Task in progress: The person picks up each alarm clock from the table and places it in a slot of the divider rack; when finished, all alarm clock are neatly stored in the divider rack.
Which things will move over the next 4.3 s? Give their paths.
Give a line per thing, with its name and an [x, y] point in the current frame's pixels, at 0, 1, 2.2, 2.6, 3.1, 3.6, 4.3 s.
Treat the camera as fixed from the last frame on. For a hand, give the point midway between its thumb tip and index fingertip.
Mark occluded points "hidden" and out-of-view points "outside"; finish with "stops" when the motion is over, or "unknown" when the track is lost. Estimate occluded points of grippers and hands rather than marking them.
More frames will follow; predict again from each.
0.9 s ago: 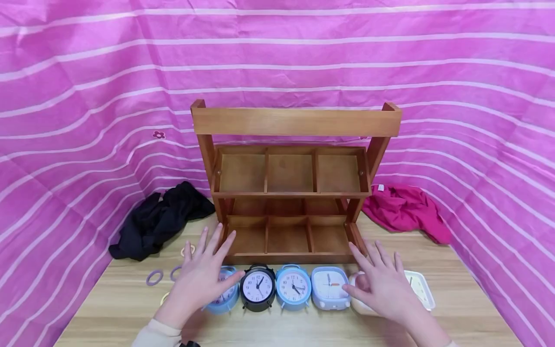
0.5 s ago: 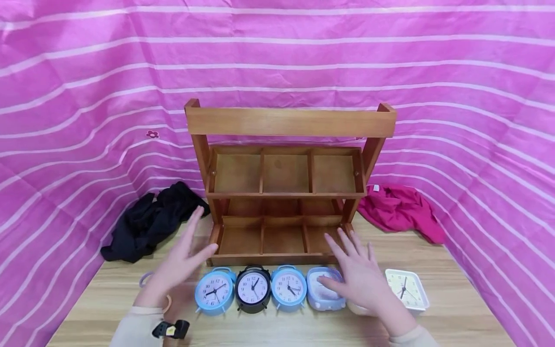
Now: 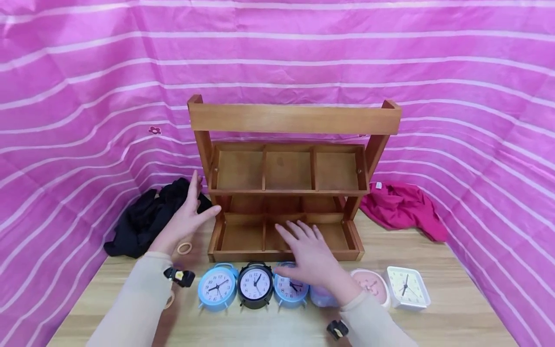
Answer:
round blue alarm clock: [218, 287] [217, 286] [217, 269] [240, 226] [239, 231] [241, 235] [242, 238]
left hand: [203, 189] [211, 171] stops
right hand: [270, 249] [209, 290] [212, 271] [235, 229] [234, 232] [237, 236] [237, 236]

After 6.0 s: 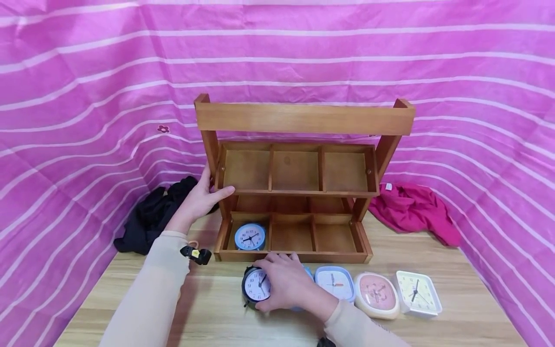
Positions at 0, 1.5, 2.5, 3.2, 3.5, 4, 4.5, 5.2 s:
round black alarm clock: [258, 285] [290, 234] stops
round blue alarm clock: [295, 285] [295, 285] [295, 285] [295, 286] [294, 286] [296, 280] [331, 235] [335, 239]
right hand: [251, 288] [284, 237] [290, 254] [287, 289] [287, 289] [289, 282] [324, 236] [331, 239]

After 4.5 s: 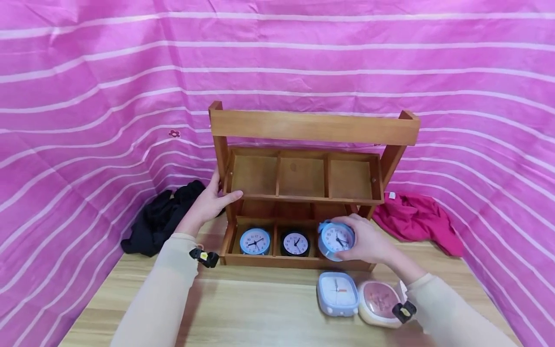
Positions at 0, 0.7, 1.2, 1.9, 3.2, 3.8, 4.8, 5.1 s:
square light blue alarm clock: [337, 293] [337, 293] [337, 293] [337, 292] [320, 263] [269, 178] [252, 174] [251, 175]
right hand: [329, 241] [335, 245] [335, 244] [333, 295] [315, 264] [262, 179] [245, 177] [250, 178]

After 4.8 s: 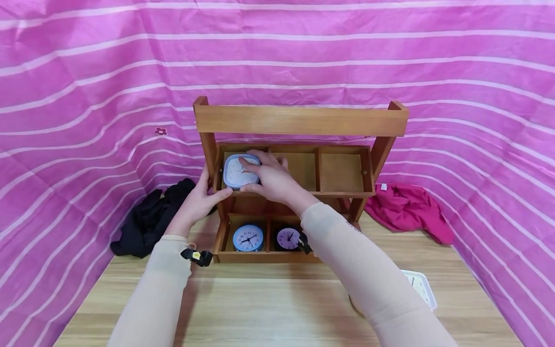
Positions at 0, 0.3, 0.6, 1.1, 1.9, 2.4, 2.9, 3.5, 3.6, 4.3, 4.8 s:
pink and cream alarm clock: [370, 296] [370, 296] [370, 296] [370, 296] [368, 289] [366, 281] [343, 223] [298, 169] [294, 168] [290, 173] [292, 174]
right hand: [235, 175] [240, 175] [270, 194] [319, 233] [360, 295] [357, 286] [335, 228] [288, 171] [285, 170] [282, 180] [304, 196]

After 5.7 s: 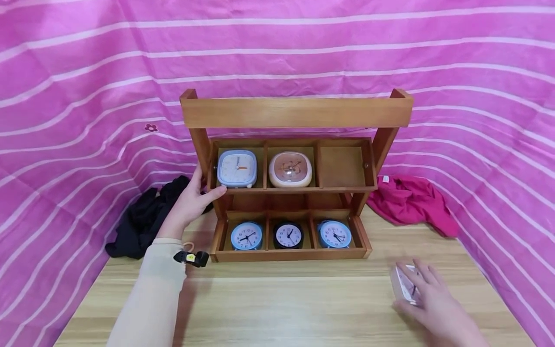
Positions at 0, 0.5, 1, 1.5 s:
square white alarm clock: [409, 285] [400, 256] [357, 172] [339, 169]
right hand: [393, 285] [386, 251] [342, 172] [324, 172]

